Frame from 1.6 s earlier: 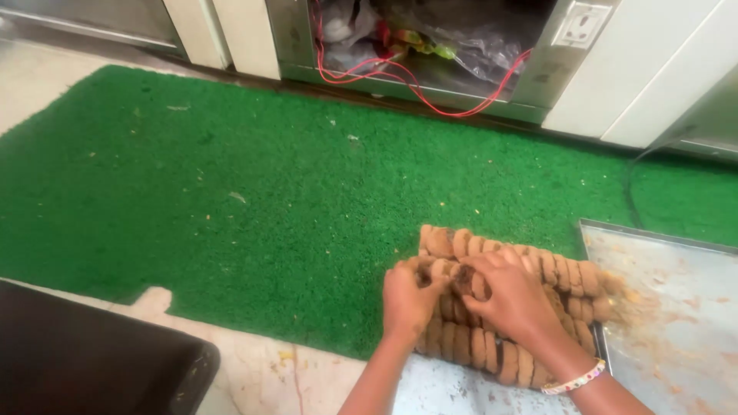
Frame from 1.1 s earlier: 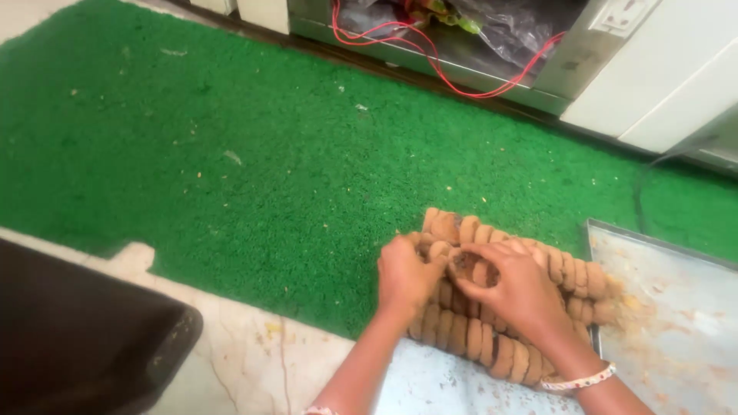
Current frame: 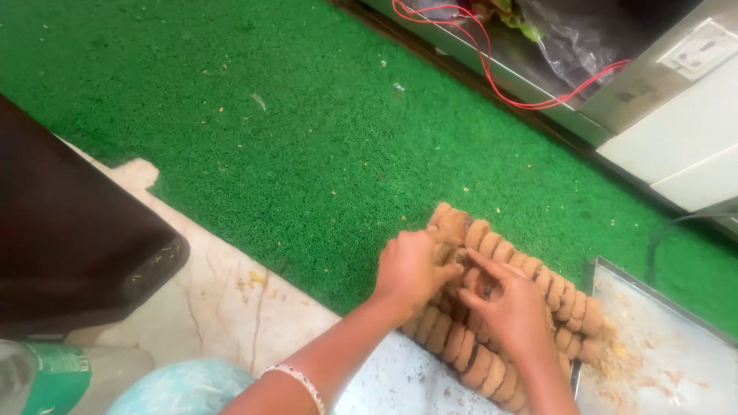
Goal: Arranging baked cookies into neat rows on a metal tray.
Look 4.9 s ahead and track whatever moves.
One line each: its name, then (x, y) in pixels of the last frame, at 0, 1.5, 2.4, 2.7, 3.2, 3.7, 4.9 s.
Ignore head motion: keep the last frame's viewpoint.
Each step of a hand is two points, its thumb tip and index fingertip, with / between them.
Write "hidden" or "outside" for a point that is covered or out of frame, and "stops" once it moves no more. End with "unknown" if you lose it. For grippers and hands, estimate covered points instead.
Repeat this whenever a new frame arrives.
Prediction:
round brown cookie with dark chocolate patches: hidden hidden hidden hidden (516, 304) (508, 310) (539, 317)
round brown cookie: (468, 265) (487, 273) (493, 283) (486, 282) (488, 282) (487, 281) (504, 294)
left hand: (459, 271)/(454, 241) (471, 275)/(469, 247) (471, 274)/(473, 248) (470, 282)/(484, 251) (466, 286)/(483, 259) (467, 288)/(486, 263) (481, 296)/(497, 273)
right hand: (464, 289)/(473, 246) (466, 289)/(485, 252) (484, 309)/(495, 269) (481, 305)/(494, 260) (498, 316)/(519, 278) (502, 320)/(509, 285) (504, 321)/(544, 290)

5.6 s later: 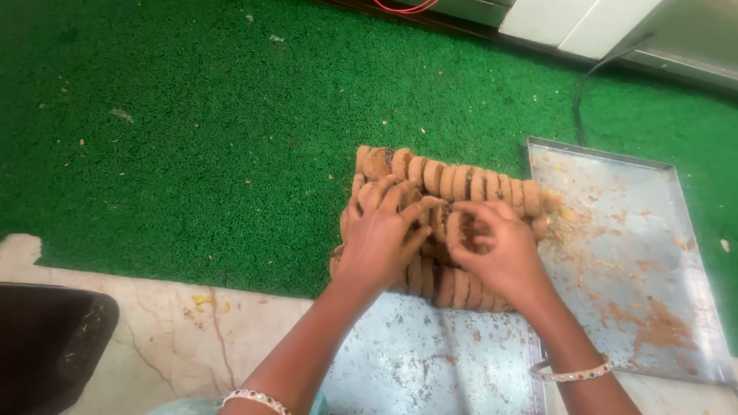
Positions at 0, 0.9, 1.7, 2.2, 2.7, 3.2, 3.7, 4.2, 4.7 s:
left hand: (426, 233)/(430, 202) (443, 252)/(447, 208) (435, 242)/(420, 175) (425, 237)/(406, 180) (426, 234)/(413, 189) (430, 243)/(428, 198) (421, 228)/(404, 173) (414, 217)/(386, 175) (414, 216)/(383, 173)
right hand: (458, 246)/(461, 204) (453, 235)/(463, 201) (480, 237)/(485, 229) (489, 252)/(501, 235) (481, 247)/(497, 226) (461, 248)/(470, 220) (463, 240)/(472, 217) (474, 243)/(477, 217) (466, 233)/(470, 219)

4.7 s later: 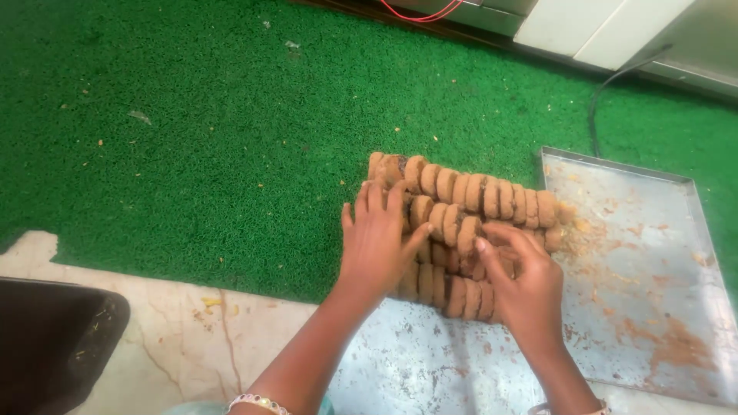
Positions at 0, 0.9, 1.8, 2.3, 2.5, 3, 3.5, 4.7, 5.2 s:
left hand: (427, 226)/(397, 182) (427, 228)/(403, 186) (426, 224)/(400, 182) (431, 229)/(410, 190) (432, 229)/(410, 194) (436, 235)/(416, 191) (456, 258)/(447, 193) (441, 255)/(428, 194) (441, 254)/(427, 193)
right hand: (481, 244)/(485, 230) (452, 249)/(472, 225) (448, 248)/(473, 229) (491, 237)/(491, 230) (488, 247)/(487, 239) (472, 251)/(476, 221) (504, 216)/(518, 196) (435, 218)/(448, 197) (454, 221)/(476, 195)

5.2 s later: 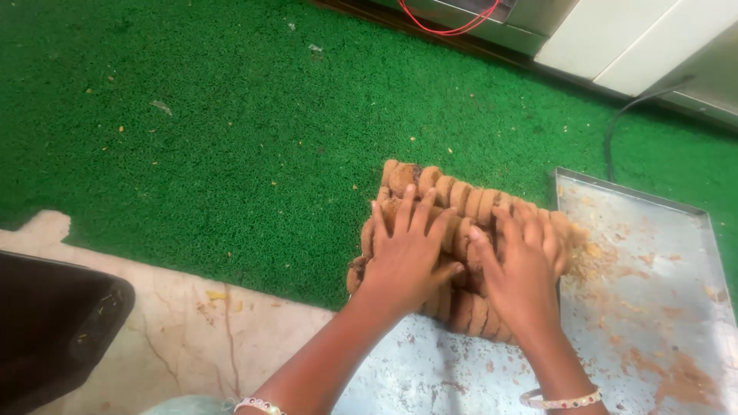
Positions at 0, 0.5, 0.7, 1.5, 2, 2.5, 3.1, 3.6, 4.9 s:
right hand: (474, 235)/(497, 211) (488, 236)/(520, 214) (490, 234)/(526, 204) (499, 236)/(534, 212) (498, 237)/(535, 216) (498, 238)/(534, 218) (498, 238)/(535, 218) (497, 238)/(534, 215) (461, 252)/(481, 218)

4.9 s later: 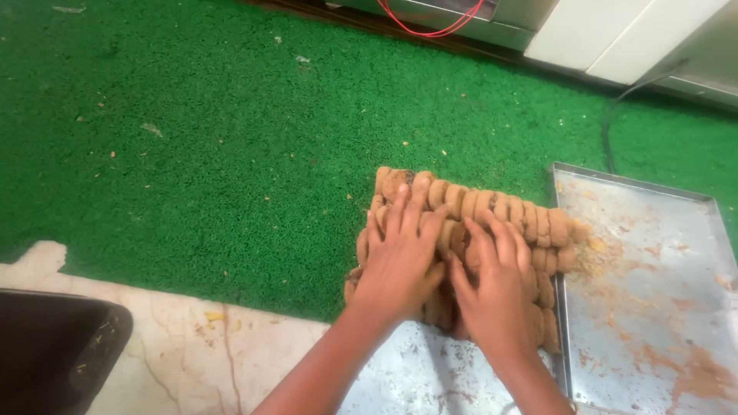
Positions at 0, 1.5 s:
left hand: (439, 265)/(440, 207) (434, 270)/(425, 206)
right hand: (452, 258)/(470, 222) (463, 235)/(485, 205)

